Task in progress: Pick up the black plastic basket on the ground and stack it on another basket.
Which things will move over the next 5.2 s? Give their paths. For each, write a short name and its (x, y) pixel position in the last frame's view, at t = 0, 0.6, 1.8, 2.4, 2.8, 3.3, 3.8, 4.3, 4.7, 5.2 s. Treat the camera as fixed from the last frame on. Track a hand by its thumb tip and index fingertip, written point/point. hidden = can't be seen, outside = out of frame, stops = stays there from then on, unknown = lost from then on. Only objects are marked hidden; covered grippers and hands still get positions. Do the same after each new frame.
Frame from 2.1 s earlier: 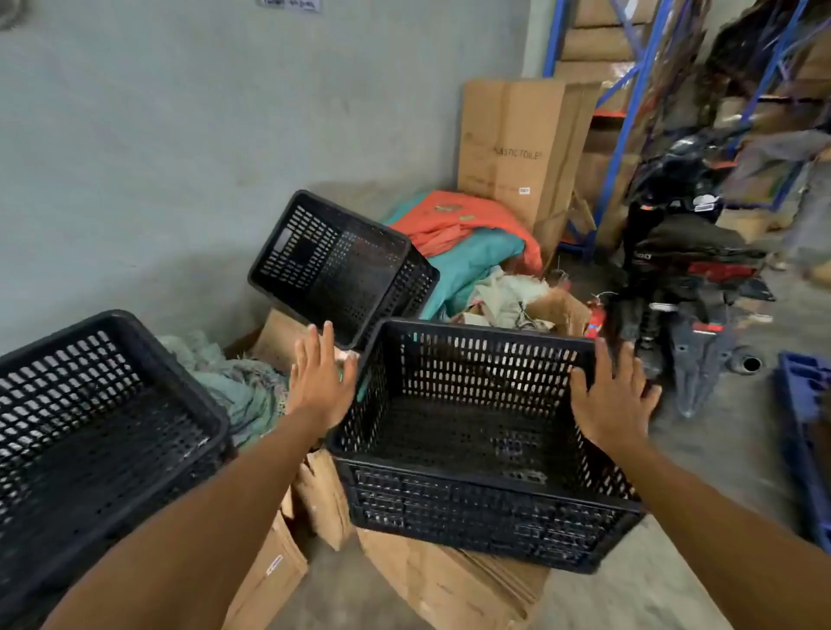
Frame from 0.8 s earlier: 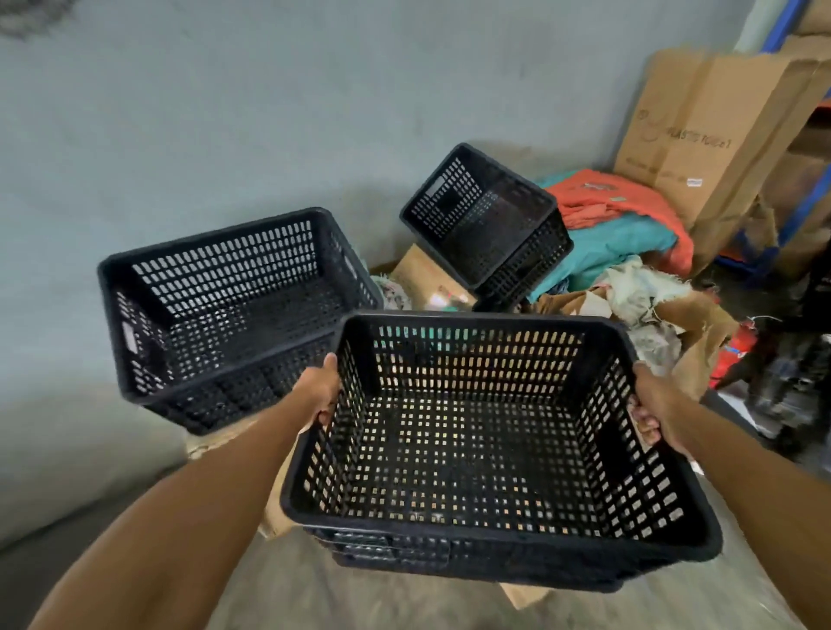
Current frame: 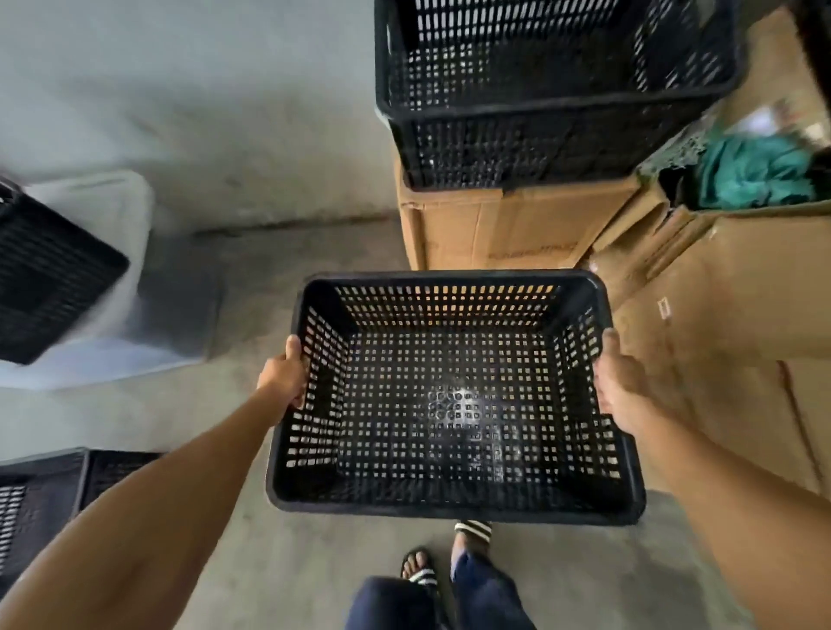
black perforated plastic basket: (452, 394) (408, 372) (368, 314) (368, 314) (368, 314) (368, 314) (368, 314) (368, 314) (368, 314) hidden
black perforated plastic basket: (552, 78) (552, 78) (552, 78) (552, 78) (525, 73) (517, 87) (506, 44) (412, 159) (393, 301) (406, 373)
left hand: (291, 332)/(297, 377) (322, 363)/(330, 384) (338, 297)/(325, 291) (351, 17)/(334, 22) outside outside/(396, 13) outside/(335, 5) (153, 25)/(161, 79) (180, 227)/(188, 270) (267, 320)/(278, 360)
right hand: (623, 321)/(598, 371) (503, 351)/(497, 375) (506, 295)/(531, 291) (700, 11)/(750, 7) outside outside outside outside/(624, 51) (552, 186)/(547, 242) (521, 298)/(516, 332)

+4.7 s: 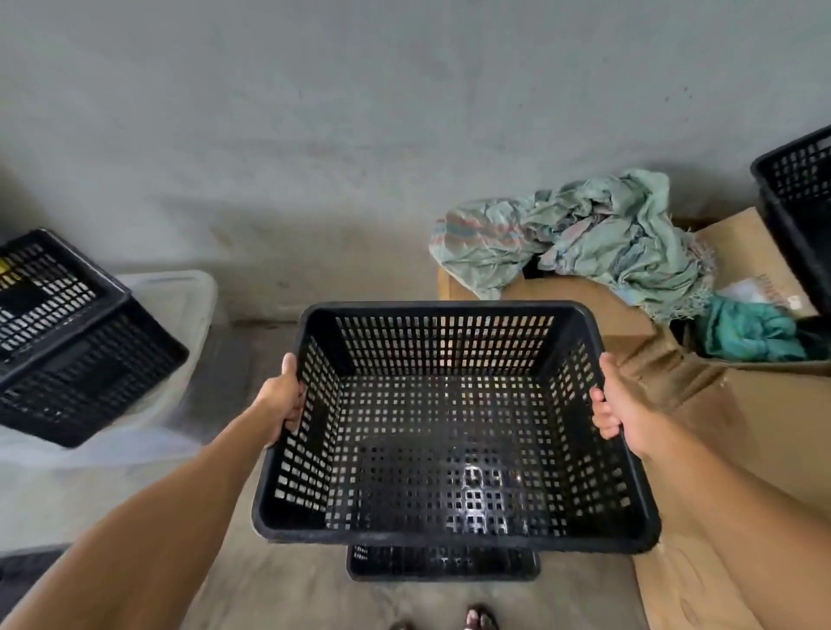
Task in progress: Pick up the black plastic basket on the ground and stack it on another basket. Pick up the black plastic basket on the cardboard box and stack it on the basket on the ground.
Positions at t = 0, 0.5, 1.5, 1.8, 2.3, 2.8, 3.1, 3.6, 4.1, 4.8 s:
black perforated plastic basket: (452, 423) (448, 487) (452, 497) (447, 490) (447, 494) (444, 493) (444, 493) (444, 487) (462, 485) (462, 485)
left hand: (293, 352)/(295, 390) (327, 428)/(331, 469) (340, 451)/(349, 481) (339, 445)/(348, 473) (334, 456)/(342, 488) (343, 456)/(321, 440) (349, 481)/(331, 453) (351, 475)/(340, 439) (355, 479)/(344, 438) (559, 371)/(553, 332)
right hand: (604, 351)/(603, 396) (562, 428)/(559, 462) (551, 448)/(545, 476) (548, 447)/(540, 472) (541, 441)/(536, 466) (530, 444)/(547, 422) (527, 460)/(546, 437) (533, 462)/(548, 435) (534, 466)/(550, 440) (789, 454)/(822, 435)

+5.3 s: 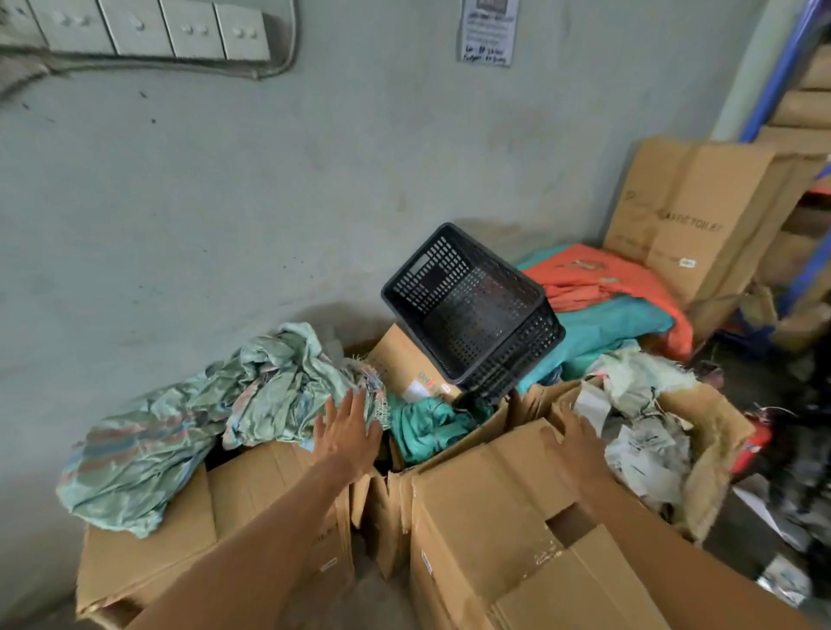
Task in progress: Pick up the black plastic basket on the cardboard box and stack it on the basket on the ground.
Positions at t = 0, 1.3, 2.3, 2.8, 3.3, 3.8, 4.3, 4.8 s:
black perforated plastic basket: (473, 312) (465, 304) (477, 302) (406, 339) outside outside outside outside
left hand: (376, 416)/(361, 384) (423, 249)/(416, 261) (406, 223)/(401, 251) (260, 256)/(267, 298) outside outside outside outside
right hand: (543, 428)/(560, 403) (522, 318)/(511, 340) (605, 316)/(585, 340) (547, 290)/(537, 324) (366, 386)/(364, 439) (210, 591)/outside outside outside

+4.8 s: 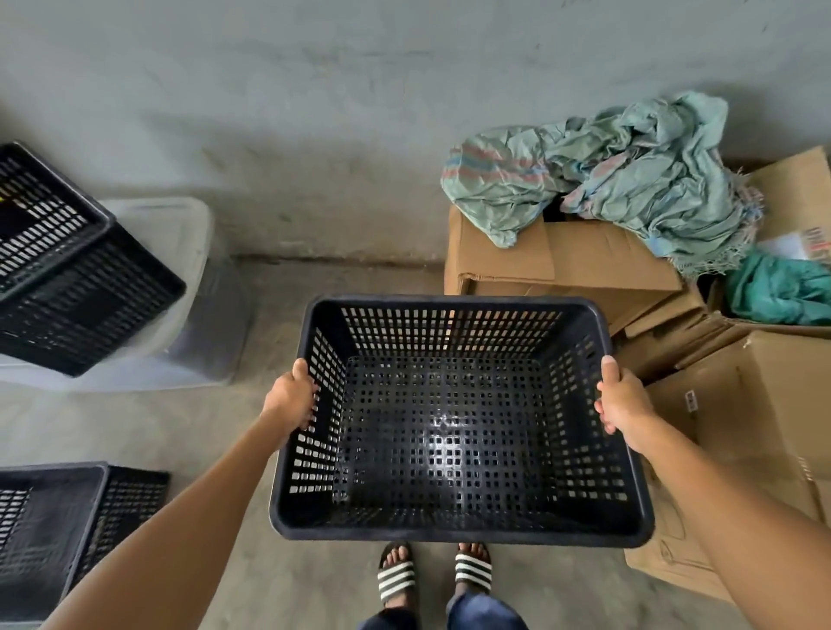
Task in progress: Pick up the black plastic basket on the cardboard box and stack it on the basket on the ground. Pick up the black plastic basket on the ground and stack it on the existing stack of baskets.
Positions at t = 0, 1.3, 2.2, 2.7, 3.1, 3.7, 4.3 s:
left hand: (300, 358)/(313, 391) (325, 397)/(297, 357) (300, 404)/(273, 368) (51, 592)/(1, 566) outside outside outside
right hand: (608, 354)/(599, 384) (593, 389)/(623, 360) (506, 364)/(527, 328) (210, 459)/(219, 399) outside outside outside

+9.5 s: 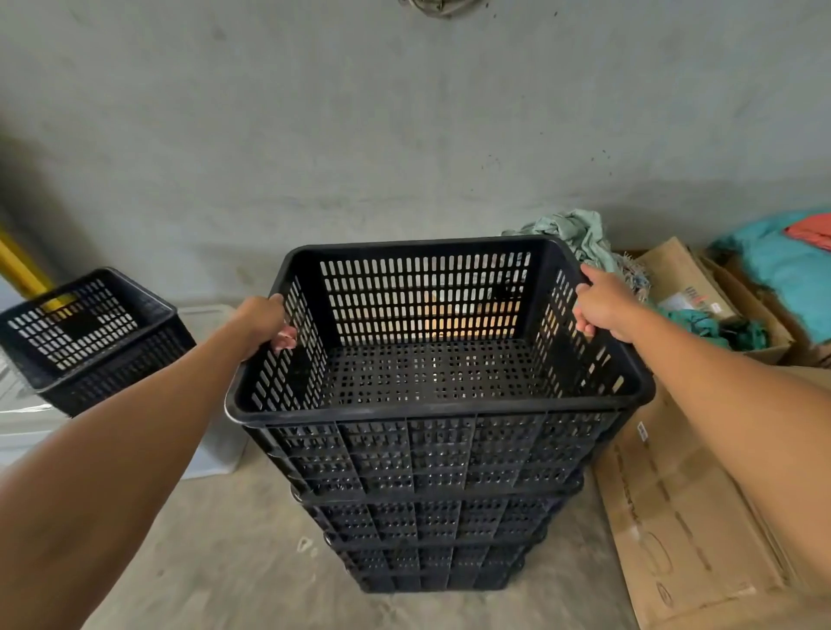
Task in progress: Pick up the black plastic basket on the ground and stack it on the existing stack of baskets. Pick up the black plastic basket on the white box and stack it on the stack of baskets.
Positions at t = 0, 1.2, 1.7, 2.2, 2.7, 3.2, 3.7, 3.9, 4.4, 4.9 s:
left hand: (279, 303)/(284, 322) (314, 315)/(272, 276) (279, 289)/(245, 271) (85, 328)/(41, 304) outside outside (20, 292)/(11, 283) (43, 285)/(40, 276) (67, 283)/(66, 293) (56, 277)/(49, 308)
right hand: (582, 300)/(585, 264) (547, 281)/(578, 246) (486, 263)/(502, 228) (215, 270)/(238, 232) (17, 345)/(56, 312) (42, 317)/(77, 298) (90, 311)/(125, 297) (113, 317)/(146, 304) (131, 349)/(151, 359) (150, 341)/(135, 357)

